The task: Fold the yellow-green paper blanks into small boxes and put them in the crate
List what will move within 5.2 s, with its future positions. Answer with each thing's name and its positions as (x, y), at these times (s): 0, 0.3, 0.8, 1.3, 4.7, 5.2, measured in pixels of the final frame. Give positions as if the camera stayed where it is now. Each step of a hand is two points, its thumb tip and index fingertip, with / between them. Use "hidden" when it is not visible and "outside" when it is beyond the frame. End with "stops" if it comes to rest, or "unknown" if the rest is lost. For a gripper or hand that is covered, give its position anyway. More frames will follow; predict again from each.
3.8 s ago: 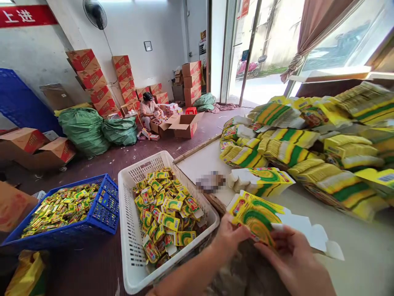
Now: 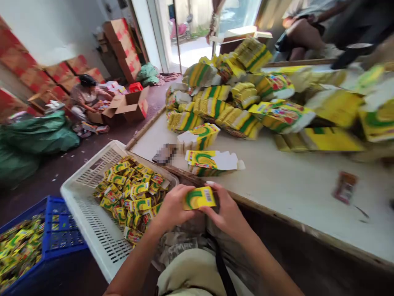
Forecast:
yellow-green paper box blank: (199, 198) (146, 187) hidden hidden hidden hidden
yellow-green paper box blank: (206, 159) (206, 159) (214, 160) (189, 183) (206, 202) (210, 207)
left hand: (205, 216)/(204, 195) (154, 188)/(143, 175) (204, 205)/(205, 197) (177, 177)/(188, 173) unknown
right hand: (210, 209)/(214, 192) (221, 172)/(223, 159) (218, 171)/(216, 159) (194, 204)/(199, 190) (206, 216)/(206, 203) (206, 219)/(207, 205)

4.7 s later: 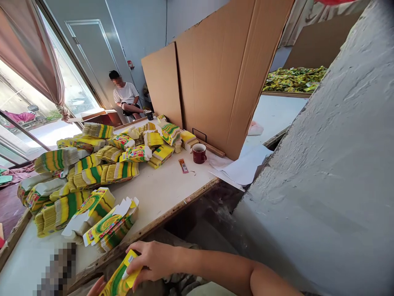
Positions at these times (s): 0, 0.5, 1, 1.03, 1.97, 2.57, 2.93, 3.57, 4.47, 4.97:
yellow-green paper box blank: (121, 278) (125, 280) outside outside outside hidden hidden hidden hidden hidden
yellow-green paper box blank: (108, 222) (108, 222) (108, 222) (108, 222) (108, 222) (106, 230) (84, 270) (90, 287) (130, 265) (127, 273)
right hand: (131, 292)/(126, 276) outside/(125, 279) outside/(109, 285) outside/(110, 284) (121, 223)/(116, 222) (125, 222)/(114, 222) (107, 260)/(99, 247) (104, 287)/(99, 283) (129, 253)/(126, 249) (128, 284)/(116, 258)

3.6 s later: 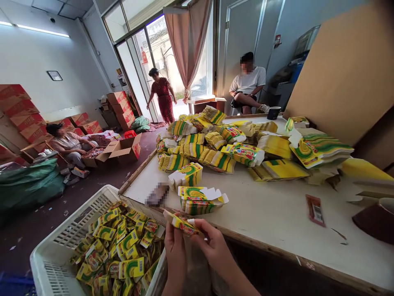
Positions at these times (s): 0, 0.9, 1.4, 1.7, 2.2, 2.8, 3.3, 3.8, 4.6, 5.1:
yellow-green paper box blank: (183, 224) (210, 241) (204, 243) (200, 239) (198, 243) (194, 242) (158, 235) hidden hidden hidden
yellow-green paper box blank: (197, 194) (197, 194) (197, 194) (197, 194) (197, 194) (197, 194) (197, 194) (195, 198) (174, 229) (185, 232)
right hand: (190, 234)/(186, 226) (214, 232)/(207, 223) (202, 251)/(199, 222) (207, 245)/(206, 220) (206, 253)/(199, 244) (208, 254)/(200, 247) (198, 226)/(197, 204) (204, 201)/(200, 193) (185, 249)/(188, 235) (202, 239)/(201, 238)

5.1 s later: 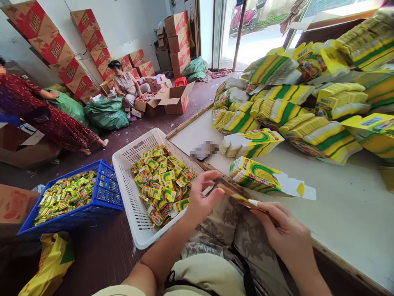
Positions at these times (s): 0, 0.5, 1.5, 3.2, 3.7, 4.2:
yellow-green paper box blank: (237, 196) (251, 205) (245, 214) hidden hidden hidden
yellow-green paper box blank: (262, 174) (262, 174) (262, 174) (262, 174) (262, 174) (262, 166)
left hand: (228, 193)/(223, 178) (256, 236)/(243, 197) (244, 230)/(238, 204) unknown
right hand: (253, 210)/(249, 207) (260, 210)/(273, 188) (253, 222)/(250, 202) (271, 176)/(270, 164) (273, 179)/(273, 170) (274, 181)/(270, 172)

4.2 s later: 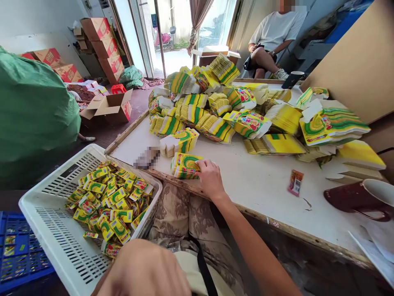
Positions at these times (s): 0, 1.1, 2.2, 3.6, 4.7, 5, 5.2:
yellow-green paper box blank: (188, 163) (163, 194) (202, 200) (191, 205) (167, 194) (97, 195) hidden
left hand: (183, 233)/(191, 210) (154, 187)/(163, 183) (207, 224)/(194, 191) (191, 219)/(191, 196) (153, 189)/(152, 185) (118, 192)/(112, 188) (142, 196)/(140, 189)
right hand: (200, 171)/(197, 164) (169, 221)/(168, 203) (206, 196)/(204, 181) (197, 211)/(191, 203) (187, 203)/(192, 183) (201, 171)/(200, 165) (198, 170)/(196, 164)

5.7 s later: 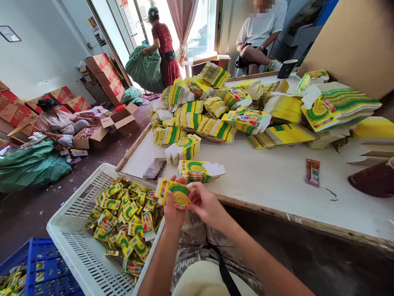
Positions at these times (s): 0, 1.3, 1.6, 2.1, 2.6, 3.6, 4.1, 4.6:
yellow-green paper box blank: (174, 194) (198, 210) (195, 209) (188, 207) (189, 203) (119, 210) hidden hidden
yellow-green paper box blank: (197, 168) (197, 168) (197, 168) (197, 168) (197, 168) (197, 168) (193, 166) (178, 195)
left hand: (170, 190)/(177, 182) (202, 222)/(194, 194) (198, 223)/(196, 203) (193, 215)/(185, 199) (193, 212)/(183, 194) (123, 205)/(118, 203) (182, 201)/(179, 194) (159, 190)/(171, 186)
right hand: (188, 202)/(189, 188) (194, 200)/(187, 192) (190, 214)/(186, 191) (197, 210)/(191, 204) (193, 210)/(190, 205) (201, 172)/(198, 162) (202, 172)/(198, 163) (183, 209)/(185, 197)

